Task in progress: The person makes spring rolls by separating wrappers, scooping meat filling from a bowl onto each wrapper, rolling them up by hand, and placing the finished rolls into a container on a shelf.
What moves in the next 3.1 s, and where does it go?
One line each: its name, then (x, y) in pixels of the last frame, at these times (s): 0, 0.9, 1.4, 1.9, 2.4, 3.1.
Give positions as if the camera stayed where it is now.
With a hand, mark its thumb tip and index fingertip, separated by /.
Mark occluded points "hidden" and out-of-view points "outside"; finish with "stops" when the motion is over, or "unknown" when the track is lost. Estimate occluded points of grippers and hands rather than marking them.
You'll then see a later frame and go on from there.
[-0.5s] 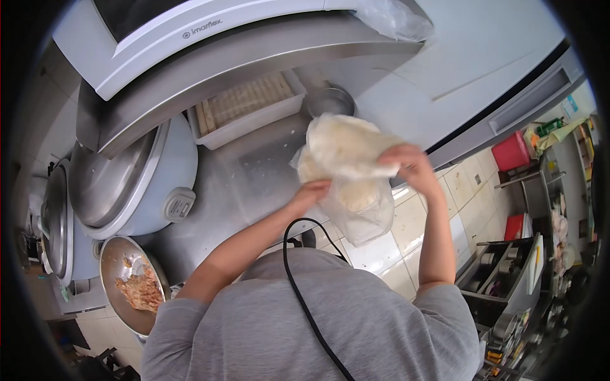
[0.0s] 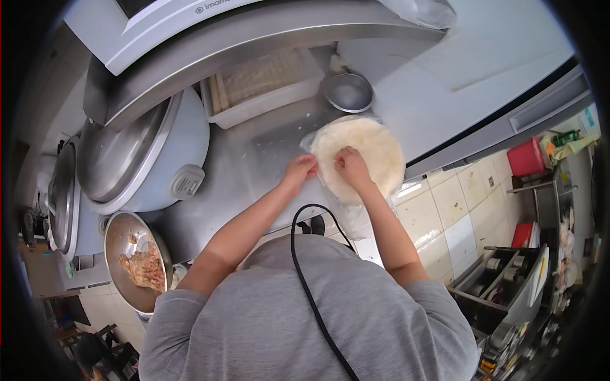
thin bunch of round spring roll wrappers: (362, 157) (379, 117) (257, 181) (259, 175) (312, 166) (349, 155)
single translucent round wrapper: hidden hidden hidden hidden (248, 191) (233, 193)
left hand: (314, 160)/(315, 158) (328, 161)/(328, 151) (214, 192)/(222, 189) (230, 190)/(224, 185) (217, 192)/(217, 188) (237, 224)/(234, 215)
right hand: (338, 163)/(337, 156) (414, 104)/(399, 87) (274, 124)/(272, 121) (241, 184)/(237, 175) (328, 138)/(324, 133) (284, 172)/(281, 163)

